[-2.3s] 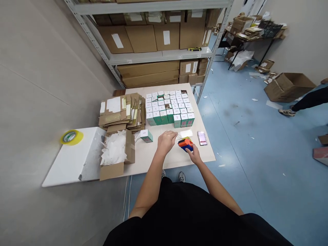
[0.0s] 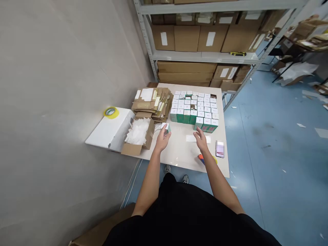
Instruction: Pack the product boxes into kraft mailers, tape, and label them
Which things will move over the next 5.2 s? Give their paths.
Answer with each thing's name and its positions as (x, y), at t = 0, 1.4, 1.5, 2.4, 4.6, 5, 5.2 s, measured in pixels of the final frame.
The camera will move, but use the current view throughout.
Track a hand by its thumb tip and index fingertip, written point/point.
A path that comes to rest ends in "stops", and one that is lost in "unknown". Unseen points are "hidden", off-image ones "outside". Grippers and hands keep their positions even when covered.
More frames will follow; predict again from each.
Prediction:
small kraft mailer box: (145, 98) (142, 96) (142, 97) (146, 92) (179, 142) stops
left hand: (170, 132)/(167, 124) (139, 107)/(134, 105) (139, 108)/(135, 106) (133, 104)/(137, 102) (172, 134)/(170, 131) unknown
right hand: (195, 133)/(197, 127) (149, 113)/(149, 109) (150, 113)/(149, 110) (155, 109)/(159, 104) (186, 153)/(186, 150) (186, 151)/(187, 148) (186, 152)/(189, 146)

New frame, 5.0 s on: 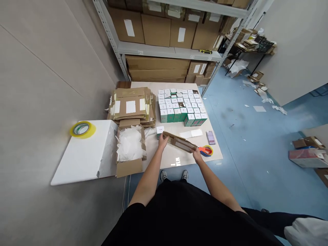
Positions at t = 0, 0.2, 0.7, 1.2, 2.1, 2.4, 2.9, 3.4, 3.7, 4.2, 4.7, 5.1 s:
small kraft mailer box: (180, 143) (179, 143) (175, 145) (177, 145) (178, 146) (177, 147) (178, 151) (178, 150) stops
right hand: (190, 149)/(189, 145) (189, 149)/(190, 143) (185, 148)/(187, 140) (185, 151)/(183, 143) (188, 153)/(183, 144) (187, 154)/(183, 148) (188, 148)/(189, 149) (186, 151)/(187, 146) (186, 150)/(186, 147) (186, 150)/(187, 151) (185, 151)/(187, 151) (196, 140)/(196, 134)

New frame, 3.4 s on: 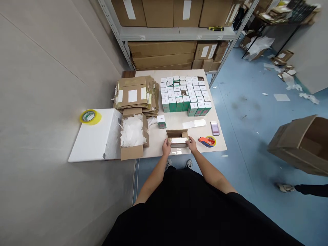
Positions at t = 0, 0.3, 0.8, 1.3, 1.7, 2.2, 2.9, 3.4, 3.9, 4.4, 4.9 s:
orange and blue tape dispenser: (208, 141) (208, 141) (208, 141) (208, 141) (208, 141) (204, 140) (205, 138) (183, 135) (183, 137) stops
left hand: (170, 141)/(167, 136) (169, 142)/(169, 138) (172, 138)/(171, 132) (172, 140)/(171, 135) (174, 142)/(170, 135) (173, 141)/(169, 136) (174, 141)/(170, 135) (175, 142)/(171, 136) (171, 130)/(174, 135) (169, 124)/(169, 127) (166, 128)/(166, 129)
right hand: (186, 141)/(187, 136) (186, 140)/(187, 136) (186, 140)/(188, 141) (185, 140)/(187, 141) (196, 130)/(196, 123) (210, 137)/(209, 134) (204, 141)/(206, 139) (183, 139)/(182, 132) (181, 140)/(181, 136) (182, 140)/(181, 136) (184, 136)/(187, 137)

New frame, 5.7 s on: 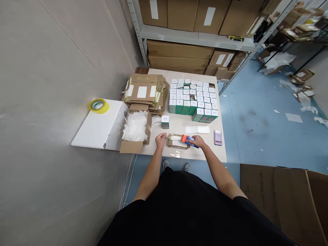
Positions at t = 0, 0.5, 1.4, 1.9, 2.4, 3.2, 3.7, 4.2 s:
orange and blue tape dispenser: (189, 141) (186, 140) (187, 140) (186, 140) (186, 140) (188, 140) (204, 142) (199, 144)
left hand: (166, 133)/(166, 133) (167, 136)/(166, 138) (172, 143)/(169, 133) (173, 147)/(173, 134) (174, 139)/(168, 134) (171, 138)/(170, 138) stops
right hand: (186, 140)/(193, 143) (184, 141)/(190, 142) (184, 140)/(190, 142) (183, 141)/(190, 141) (183, 141)/(190, 142) (185, 142)/(190, 140) (200, 143)/(206, 142) (193, 144)/(196, 144)

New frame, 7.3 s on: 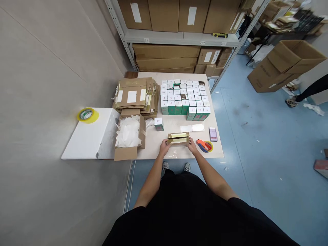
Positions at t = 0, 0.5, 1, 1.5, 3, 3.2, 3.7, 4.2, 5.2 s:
small kraft mailer box: (178, 139) (179, 141) (179, 139) (178, 137) (156, 150) (156, 148) (157, 145) (156, 147) (181, 138)
translucent white padding sheet: hidden hidden hidden hidden (130, 136) (128, 139) (131, 135) (141, 139) (186, 139)
left hand: (170, 143)/(169, 141) (171, 148)/(171, 140) (171, 149)/(172, 147) (172, 147)/(173, 147) (150, 164)/(152, 163) (149, 162)/(151, 161) (150, 159)/(152, 157) (150, 156)/(152, 155) (175, 147)/(176, 146)

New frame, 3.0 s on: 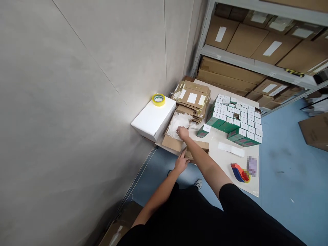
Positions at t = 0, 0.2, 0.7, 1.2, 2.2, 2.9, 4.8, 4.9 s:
small kraft mailer box: (197, 151) (197, 149) (199, 147) (196, 148) (221, 152) (219, 154) stops
green and white product box: (203, 131) (203, 131) (203, 131) (203, 131) (203, 131) (203, 129) (221, 151) (219, 154)
translucent white padding sheet: (180, 128) (179, 130) (184, 128) (196, 135) (231, 155) (230, 152) hidden hidden
left hand: (189, 161)/(191, 161) (188, 159)/(190, 158) (190, 156)/(192, 156) (190, 154)/(191, 153) (214, 157)/(214, 157) (208, 134)/(208, 128) (216, 147)/(216, 148) (214, 150)/(214, 151)
right hand: (178, 131)/(176, 132) (180, 130)/(179, 130) (185, 130)/(182, 129) (205, 136)/(201, 135) (234, 159)/(235, 151) (222, 139)/(221, 134) (237, 154)/(234, 151) (235, 155)/(233, 152)

